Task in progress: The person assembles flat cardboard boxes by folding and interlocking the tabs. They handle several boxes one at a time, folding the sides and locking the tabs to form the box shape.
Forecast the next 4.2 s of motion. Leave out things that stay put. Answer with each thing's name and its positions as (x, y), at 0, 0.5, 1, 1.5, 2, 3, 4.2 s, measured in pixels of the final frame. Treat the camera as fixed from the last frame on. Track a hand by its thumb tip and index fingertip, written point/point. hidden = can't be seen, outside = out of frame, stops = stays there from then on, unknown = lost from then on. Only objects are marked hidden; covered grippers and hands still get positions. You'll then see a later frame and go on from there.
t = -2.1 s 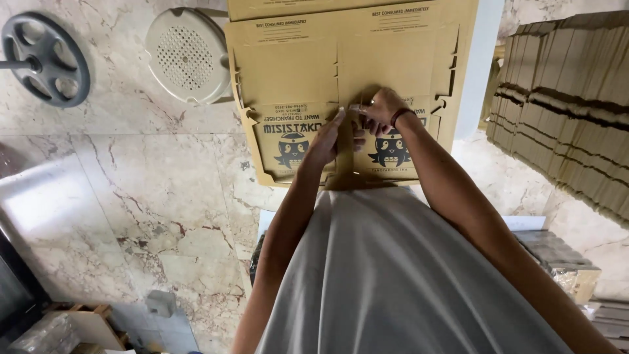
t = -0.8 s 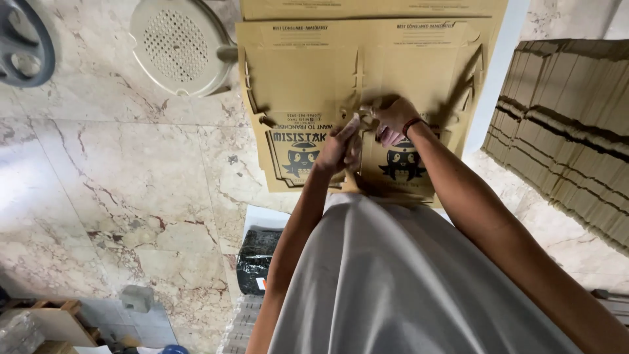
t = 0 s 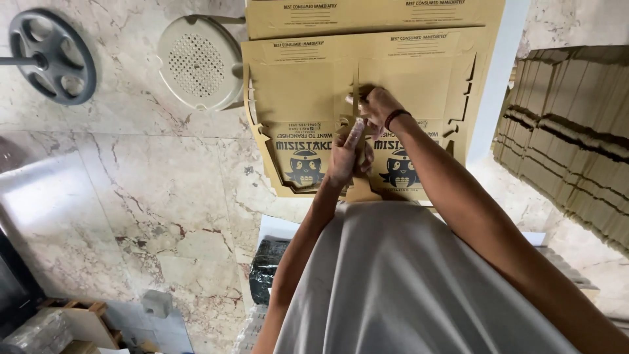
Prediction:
die-cut printed cardboard sheet: (358, 114) (368, 124) (358, 122) (351, 127) (327, 150) (370, 158) (353, 124)
left hand: (362, 119)/(373, 134) (373, 114)/(378, 144) (375, 153)/(359, 145) (324, 62)/(320, 34) (261, 129)/(257, 97) (348, 207)/(345, 196) (272, 196)/(262, 183)
right hand: (364, 112)/(369, 108) (352, 107)/(365, 111) (421, 139)/(422, 163) (356, 189)/(356, 182) (360, 195)/(367, 187) (431, 111)/(462, 69) (447, 182)/(451, 182)

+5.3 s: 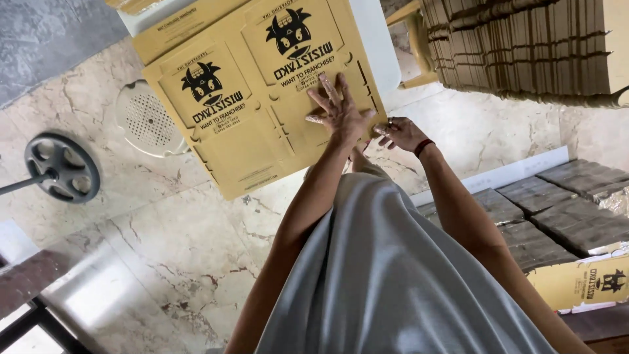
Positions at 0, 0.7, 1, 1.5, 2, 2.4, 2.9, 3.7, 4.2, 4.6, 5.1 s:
left hand: (370, 116)/(338, 75) (358, 122)/(339, 81) (359, 130)/(341, 84) (362, 131)/(340, 84) (362, 132)/(338, 84) (355, 134)/(342, 86) (315, 135)/(338, 117) (314, 133)/(348, 129) (307, 136)/(343, 133) (301, 148)/(338, 139) (306, 146)/(335, 127)
right hand: (373, 129)/(375, 126) (369, 128)/(371, 129) (367, 127)/(373, 122) (366, 130)/(369, 127) (363, 132)/(373, 144) (363, 130)/(372, 147) (342, 134)/(339, 144) (325, 141)/(327, 161) (310, 155)/(310, 165) (305, 152)/(305, 166) (292, 162)/(289, 168)

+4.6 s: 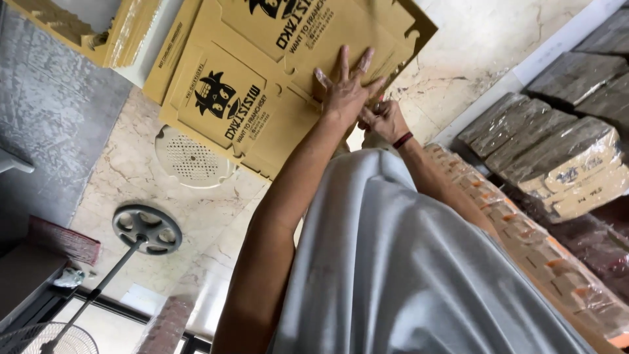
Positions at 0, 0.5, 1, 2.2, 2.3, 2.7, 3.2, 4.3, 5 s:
die-cut printed cardboard sheet: (293, 67) (295, 78) (297, 75) (294, 76) (295, 72) (289, 67) (286, 69) (267, 89) (262, 95)
flat printed cardboard box blank: hidden hidden hidden hidden hidden hidden hidden (322, 9) outside
left hand: (351, 113)/(387, 83) (355, 109)/(379, 72) (341, 109)/(375, 73) (329, 98)/(369, 73) (323, 94)/(364, 74) (379, 99)/(369, 70) (387, 5)/(361, 19) (277, 21)/(300, 29) outside
right hand: (359, 115)/(364, 130) (348, 132)/(347, 141) (350, 117)/(349, 123) (345, 119)/(355, 139) (354, 109)/(354, 122) (410, 36)/(408, 45) (402, 34)/(407, 26) (421, 41)/(416, 45) outside

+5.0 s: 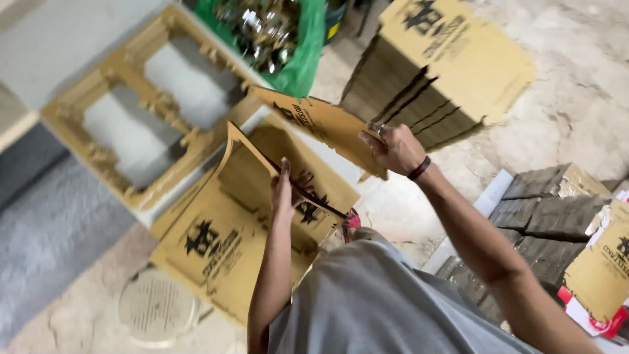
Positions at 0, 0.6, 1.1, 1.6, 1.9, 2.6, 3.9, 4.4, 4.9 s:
die-cut printed cardboard sheet: (246, 231) (257, 216) (257, 216) (257, 216) (257, 216) (249, 221) (261, 222) stops
flat printed cardboard box blank: (322, 128) (451, 42) (431, 73) (433, 70) (447, 51) hidden hidden hidden hidden
left hand: (284, 160)/(292, 174) (371, 85)/(332, 55) (360, 35)/(370, 9) (361, 39)/outside (301, 168)/(277, 152) (254, 320)/(245, 320) (296, 256)/(255, 243) (299, 266)/(259, 245) (293, 267)/(261, 243)
right hand: (366, 141)/(373, 142) (545, 37)/(541, 36) (542, 53)/(555, 46) (534, 65)/(533, 61) (517, 136)/(501, 144) (305, 249)/(303, 254) (301, 253)/(302, 263) (314, 261)/(311, 259) (303, 259)/(307, 272)

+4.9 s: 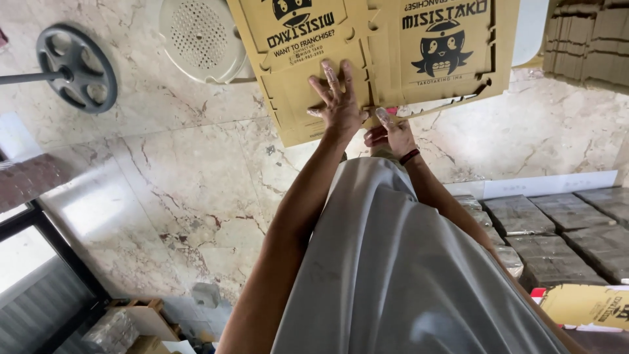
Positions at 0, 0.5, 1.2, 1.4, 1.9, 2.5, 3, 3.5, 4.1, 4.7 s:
die-cut printed cardboard sheet: (366, 41) (343, 45) (346, 42) (350, 45) (345, 48) (318, 64) (321, 61) (314, 61) (307, 62) (305, 57)
left hand: (354, 112)/(344, 62) (338, 113)/(352, 68) (335, 110)/(352, 65) (327, 115)/(359, 87) (328, 115)/(355, 113) (330, 130)/(342, 107) (297, 106)/(342, 121) (305, 112)/(345, 111) (308, 114)/(343, 115) (302, 122)/(343, 119)
right hand: (375, 114)/(367, 130) (352, 115)/(348, 131) (355, 116)/(348, 131) (342, 124)/(339, 133) (342, 125)/(340, 138) (318, 137)/(314, 148) (315, 135)/(310, 145) (299, 140)/(307, 140) (297, 131)/(285, 139) (304, 128)/(304, 132)

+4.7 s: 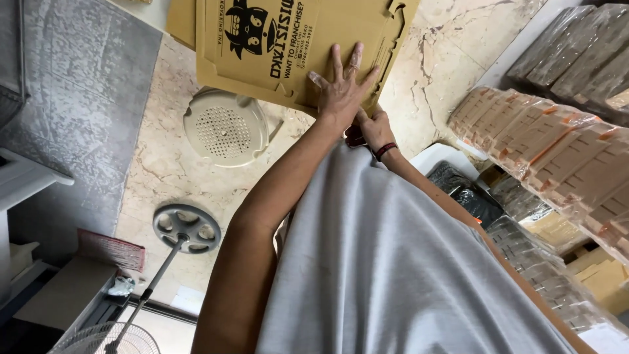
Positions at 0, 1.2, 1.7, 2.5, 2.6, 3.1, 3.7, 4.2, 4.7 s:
die-cut printed cardboard sheet: (305, 49) (303, 46) (306, 46) outside outside outside outside stops
left hand: (348, 104)/(378, 66) (336, 94)/(374, 73) (335, 95)/(377, 69) (348, 68)/(351, 47) (363, 51)/(359, 29) (313, 94)/(270, 92) (301, 88)/(263, 78) (301, 104)/(281, 78) (299, 115)/(280, 83)
right hand: (355, 106)/(357, 111) (357, 118)/(361, 131) (352, 113)/(348, 144) (459, 123)/(460, 118) (494, 117)/(494, 114) outside outside outside outside

